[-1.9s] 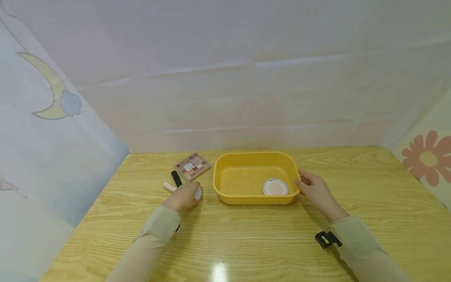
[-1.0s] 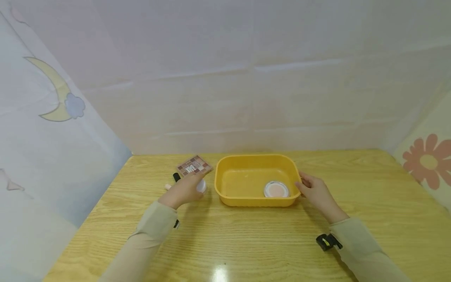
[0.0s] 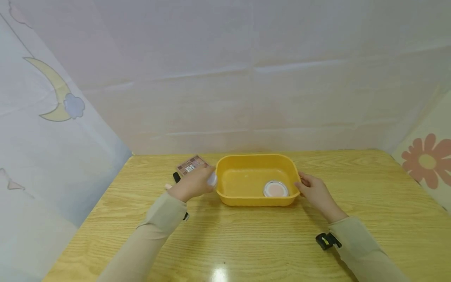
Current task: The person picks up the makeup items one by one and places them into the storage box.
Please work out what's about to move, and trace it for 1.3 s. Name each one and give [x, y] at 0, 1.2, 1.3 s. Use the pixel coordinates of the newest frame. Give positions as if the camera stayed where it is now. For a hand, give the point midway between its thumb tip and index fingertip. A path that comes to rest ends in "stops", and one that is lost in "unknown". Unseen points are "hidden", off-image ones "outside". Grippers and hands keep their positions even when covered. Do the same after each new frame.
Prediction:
small round white-lidded powder jar: [211, 180] [223, 176] hidden
left hand: [219, 179] [232, 175] unknown

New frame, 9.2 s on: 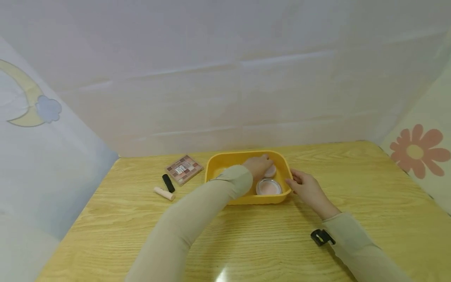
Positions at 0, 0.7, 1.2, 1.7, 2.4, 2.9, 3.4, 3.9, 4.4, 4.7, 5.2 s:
left hand: [273, 169] [265, 165] [259, 165] [255, 167] [245, 167] [235, 171] [228, 174] [218, 177] [209, 179] [205, 178] [200, 180]

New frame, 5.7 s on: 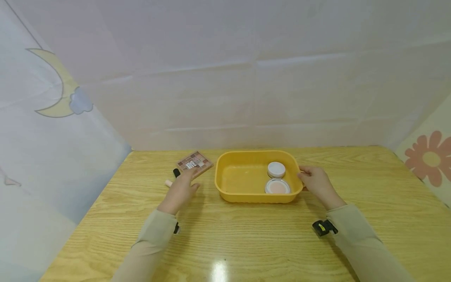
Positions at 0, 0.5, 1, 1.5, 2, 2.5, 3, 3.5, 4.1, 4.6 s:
left hand: [203, 177] [199, 175] [198, 172] [196, 171] stops

